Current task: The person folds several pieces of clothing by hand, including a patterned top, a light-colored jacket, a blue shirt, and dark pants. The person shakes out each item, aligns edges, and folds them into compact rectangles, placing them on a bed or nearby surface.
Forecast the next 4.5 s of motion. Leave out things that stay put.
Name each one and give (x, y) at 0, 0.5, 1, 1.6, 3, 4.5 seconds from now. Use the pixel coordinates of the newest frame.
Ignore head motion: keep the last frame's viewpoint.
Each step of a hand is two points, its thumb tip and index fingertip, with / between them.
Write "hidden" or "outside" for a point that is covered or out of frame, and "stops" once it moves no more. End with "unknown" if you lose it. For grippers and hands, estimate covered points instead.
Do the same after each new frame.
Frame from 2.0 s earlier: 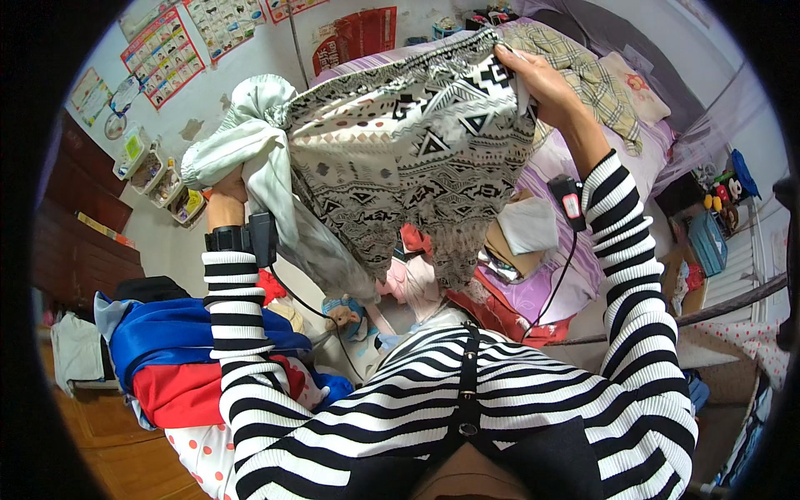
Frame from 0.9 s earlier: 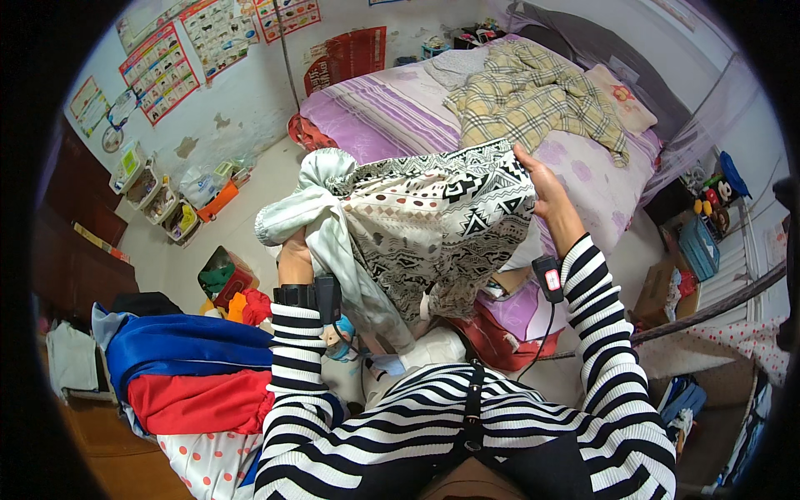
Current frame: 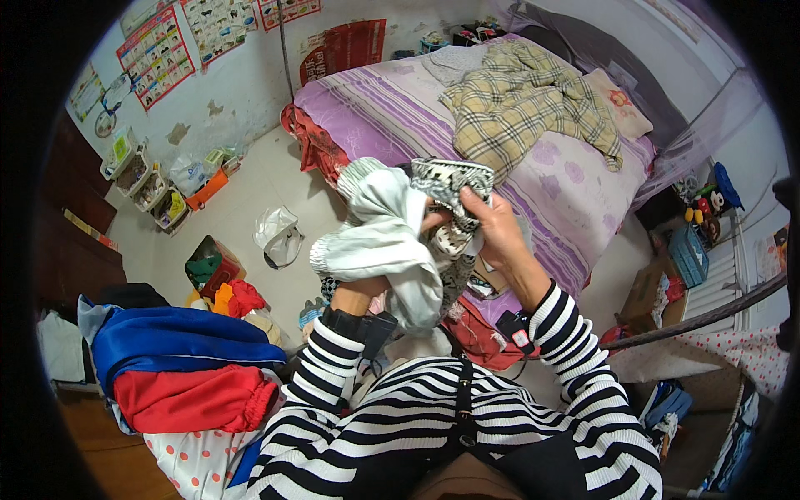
black-and-white patterned shorts: (455, 206) (446, 222) (489, 204) (487, 263) (511, 229) (452, 141)
pale silver-green satin shorts: (385, 237) (345, 242) (385, 272) (411, 250) (455, 209) (440, 227)
left hand: (392, 220)/(419, 196) (351, 222)/(375, 202) (390, 256)/(402, 254) (409, 268)/(414, 258) (376, 158)/(406, 141) (421, 137)/(416, 130)
right hand: (464, 188)/(452, 191) (489, 150)/(470, 157) (562, 79)/(535, 76) (512, 189)/(496, 194) (538, 136)/(516, 128) (497, 180)/(487, 180)

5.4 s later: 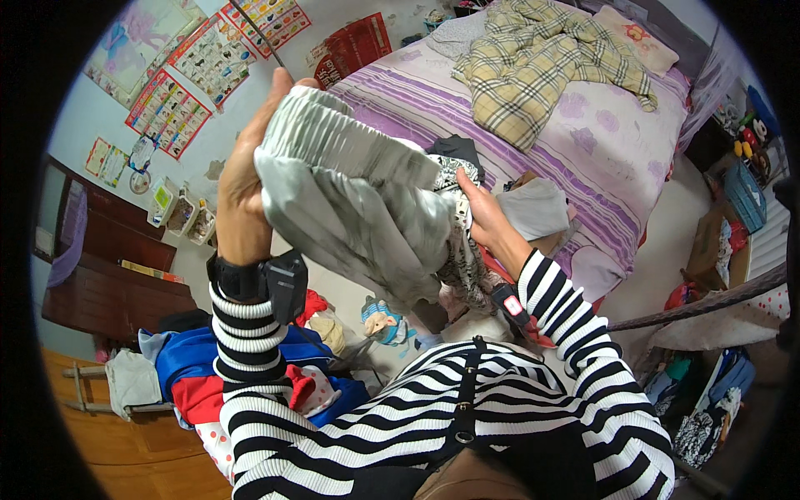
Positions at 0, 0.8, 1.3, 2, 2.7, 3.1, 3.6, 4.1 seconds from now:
black-and-white patterned shorts: (462, 237) (510, 248) (484, 290) (474, 281) (417, 267) (443, 265) (481, 262) (524, 259)
pale silver-green satin shorts: (359, 194) (409, 206) (384, 228) (397, 227) (379, 223) (425, 205) (443, 254) (449, 268)
left hand: (279, 78)/(304, 83) (293, 146)/(310, 139) (283, 220)/(293, 193) (321, 185)/(330, 182) (354, 174)/(369, 151) (305, 259)/(339, 186) (402, 295)/(435, 270) (399, 196)/(418, 205)
right hand: (459, 172)/(438, 179) (495, 134)/(489, 128) (494, 135)/(483, 123) (461, 141)/(459, 140) (399, 148)/(394, 129) (515, 129)/(465, 103) (475, 193)/(472, 201) (507, 219)/(469, 237)

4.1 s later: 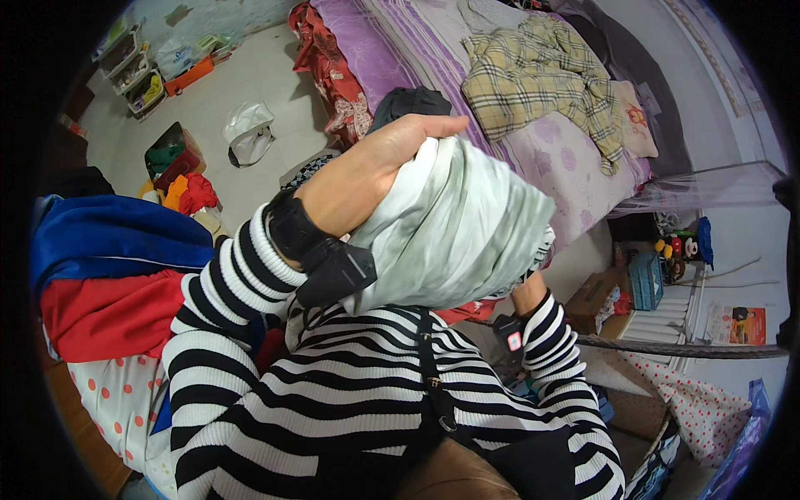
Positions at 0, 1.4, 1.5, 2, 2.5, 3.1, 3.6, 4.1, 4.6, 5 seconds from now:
black-and-white patterned shorts: (541, 254) (487, 241) (480, 214) (444, 145) (468, 175) (449, 186) (430, 215) (485, 245) (530, 200) (509, 177)
pale silver-green satin shorts: (456, 225) (439, 236) (431, 225) (398, 196) (421, 238) (422, 246) (401, 283) (444, 283) (496, 250) (477, 194)
left hand: (469, 131)/(486, 153) (413, 228)/(438, 204) (415, 212)/(424, 188) (386, 169)/(390, 165) (407, 232)/(407, 232) (433, 245)/(426, 214) (370, 236)/(381, 231) (448, 260)/(441, 249) (492, 213)/(500, 222) (457, 167)/(453, 158)
right hand: (528, 208)/(464, 200) (492, 184)/(455, 195) (509, 184)/(472, 194) (438, 223)/(440, 207) (436, 227)/(402, 223) (439, 217)/(449, 205) (445, 247)/(417, 240) (466, 275)/(440, 273) (517, 249)/(512, 250) (500, 205)/(509, 209)

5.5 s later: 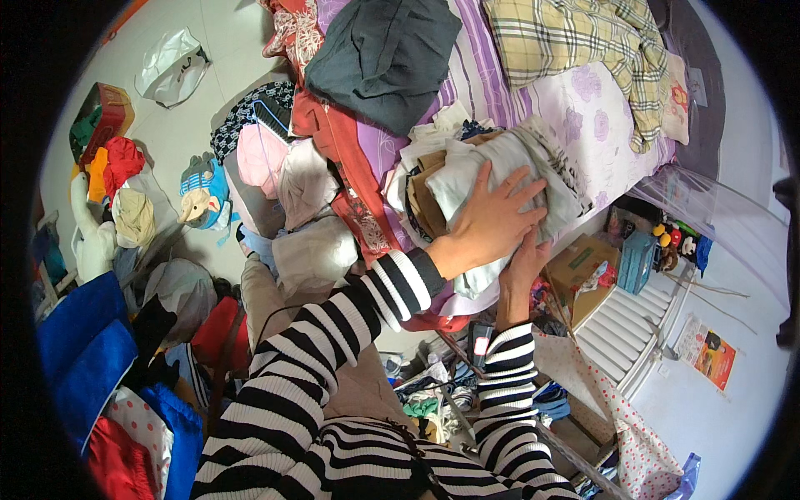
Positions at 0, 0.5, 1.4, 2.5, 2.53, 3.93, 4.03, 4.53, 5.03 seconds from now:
black-and-white patterned shorts: (559, 169) (541, 176) (519, 143) stops
cream-white garment: (312, 256) (312, 256) (312, 256) (319, 262) (318, 261) (329, 259) (325, 254) (325, 245) (314, 252)
left hand: (521, 227)/(535, 209) (501, 210)/(510, 197) (282, 258)/(279, 254) (343, 290)/(343, 287) (342, 289)/(343, 286) (350, 288)/(348, 271) (346, 286)/(346, 270) (320, 262)/(320, 253) (286, 247)/(276, 238)
right hand: (527, 220)/(533, 209) (517, 195)/(530, 182) (494, 164)/(529, 173) (524, 177)/(547, 189) (522, 177)/(546, 189) (531, 182)/(553, 189) (532, 181)/(558, 190) (536, 182)/(561, 186) (549, 194)/(562, 181)

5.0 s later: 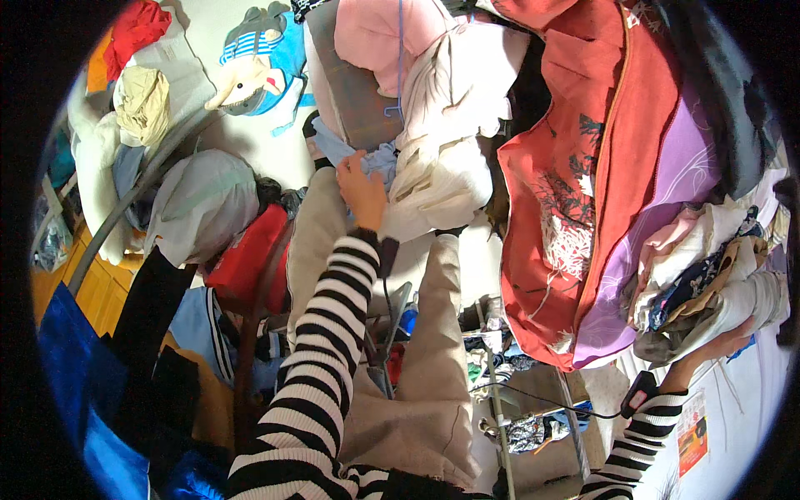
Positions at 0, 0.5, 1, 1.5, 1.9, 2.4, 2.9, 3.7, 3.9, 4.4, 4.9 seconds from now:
light blue shirt: (368, 162) (361, 181) (223, 272) (344, 495) outside hidden hidden hidden hidden hidden hidden
left hand: (385, 174)/(370, 155) (323, 163)/(336, 163) (197, 221)/(214, 183) (199, 289)/(217, 253) (178, 351)/(192, 310) (137, 430)/(136, 393) unknown
right hand: (738, 316)/(753, 315) (743, 301)/(746, 310) (741, 276)/(748, 294) (742, 297)/(749, 298) (746, 299)/(752, 293) (741, 346)/(752, 336) unknown

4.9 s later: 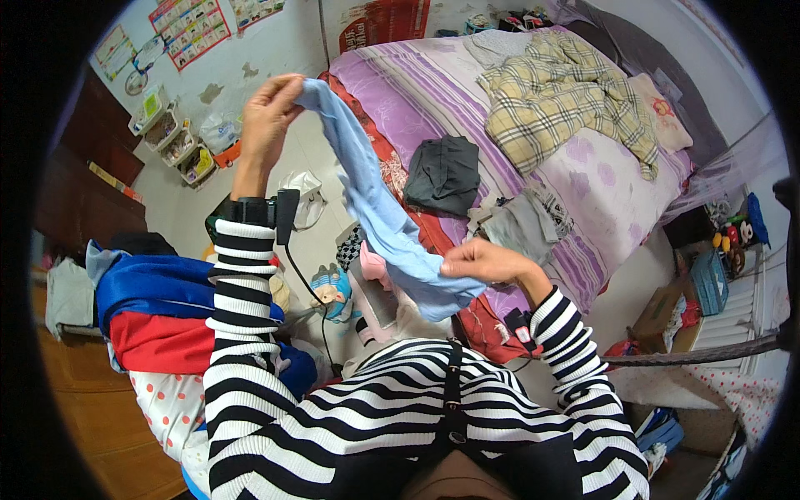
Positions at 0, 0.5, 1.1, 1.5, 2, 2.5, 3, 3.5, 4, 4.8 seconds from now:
light blue shirt: (381, 212) (371, 146) (296, 157) (311, 145) (274, 191) (291, 200) (291, 162) (362, 195) (365, 194) (333, 190)
left hand: (294, 81)/(303, 76) (261, 26)/(292, 11) (136, 46)/(172, 4) (190, 28)/(223, 1) (182, 84)/(186, 38) (176, 67)/(186, 56) (222, 13)/outside (194, 82)/(207, 73) (247, 160)/(248, 153) (360, 227)/(336, 209)
right hand: (444, 271)/(452, 281) (423, 248)/(422, 237) (364, 251)/(356, 237) (361, 303)/(344, 281) (380, 265)/(367, 253) (410, 284)/(408, 277) (368, 264)/(362, 239) (444, 184)/(435, 173) (401, 153)/(389, 147) (369, 148)/(359, 151)

